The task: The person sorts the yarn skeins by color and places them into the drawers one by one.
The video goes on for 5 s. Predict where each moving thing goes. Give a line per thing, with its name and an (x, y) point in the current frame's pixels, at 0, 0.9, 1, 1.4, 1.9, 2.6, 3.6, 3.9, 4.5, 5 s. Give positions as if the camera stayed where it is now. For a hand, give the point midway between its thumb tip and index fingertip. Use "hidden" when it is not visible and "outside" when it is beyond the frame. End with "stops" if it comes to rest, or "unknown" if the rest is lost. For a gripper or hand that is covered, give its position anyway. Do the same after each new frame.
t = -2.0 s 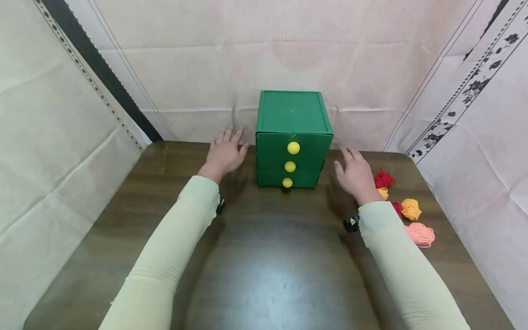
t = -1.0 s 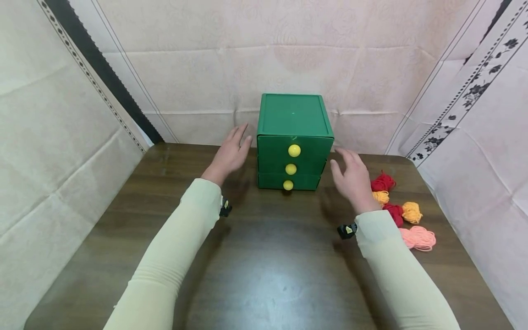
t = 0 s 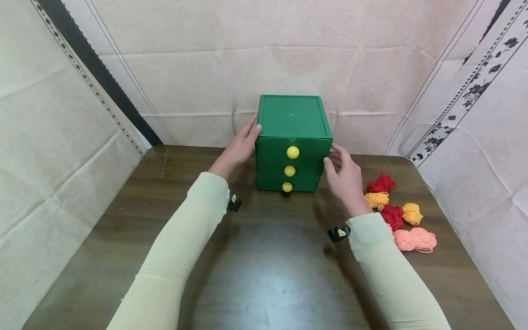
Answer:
green top drawer with yellow knob: (293, 148) (293, 148) (293, 148) (293, 148) (293, 148) (293, 148) (292, 149) (293, 152) (293, 155) (293, 159)
right hand: (326, 151) (325, 152) (325, 152) (324, 154) (309, 153) (290, 153) (287, 154) (287, 156) (287, 162) (286, 166)

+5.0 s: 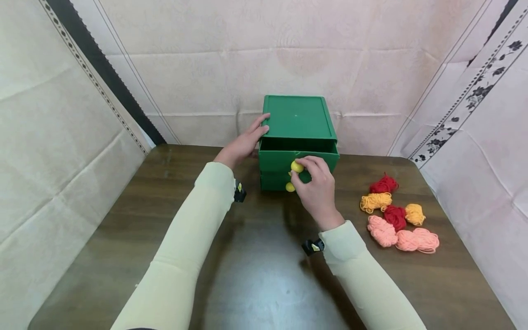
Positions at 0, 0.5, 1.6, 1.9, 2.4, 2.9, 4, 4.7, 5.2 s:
right hand: (291, 166) (292, 166) (292, 172) (292, 173) (293, 174) (306, 175) (338, 193) (349, 200) (355, 207)

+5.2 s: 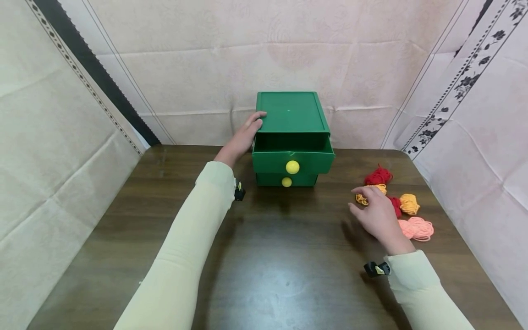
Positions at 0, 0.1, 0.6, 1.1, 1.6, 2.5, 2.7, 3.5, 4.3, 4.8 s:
pink yarn skein: (378, 221) (378, 221) (378, 221) (377, 219) (376, 220) (371, 215) (369, 212) (363, 195) (360, 182) (358, 173)
right hand: (350, 199) (351, 200) (359, 205) (365, 212) (365, 217) (362, 213) (361, 209) (356, 194) (356, 180) (354, 170)

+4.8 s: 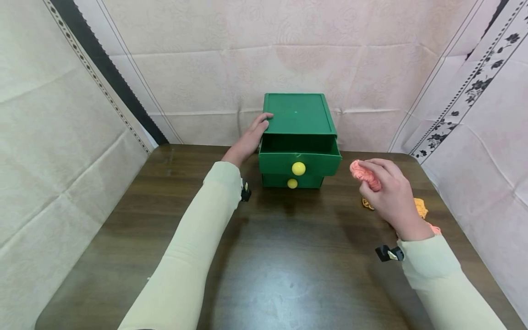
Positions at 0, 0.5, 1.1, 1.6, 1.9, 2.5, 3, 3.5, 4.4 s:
pink yarn skein: (365, 175) (363, 165) (358, 155) (353, 150) (347, 147) (339, 144) (332, 142) (325, 141) (311, 152)
right hand: (361, 172) (359, 162) (353, 153) (349, 148) (343, 145) (335, 143) (327, 142) (320, 141) (315, 145)

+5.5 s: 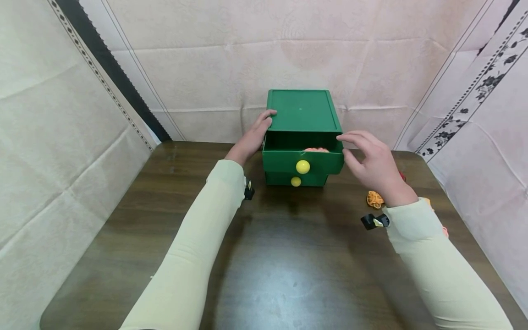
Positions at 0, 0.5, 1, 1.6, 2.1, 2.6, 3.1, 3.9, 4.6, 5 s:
right hand: (340, 144) (352, 149) (363, 155) (371, 160) (378, 167) (383, 178) (389, 187) (395, 205) (402, 214) (408, 223)

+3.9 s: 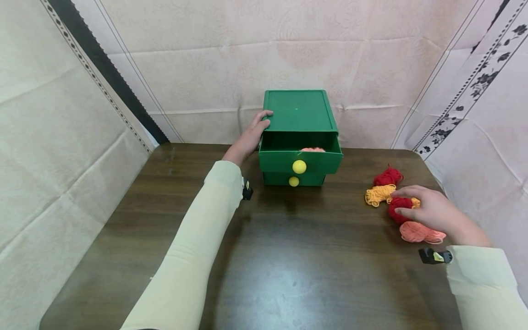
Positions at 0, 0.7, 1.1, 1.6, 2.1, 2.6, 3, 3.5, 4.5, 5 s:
pink yarn skein: (422, 233) (422, 233) (422, 233) (418, 232) (415, 236) (408, 229) (402, 222) (393, 213) (372, 198) (363, 191)
right hand: (392, 203) (399, 212) (406, 221) (410, 231) (408, 237) (407, 230) (402, 223) (397, 212) (380, 198) (372, 190)

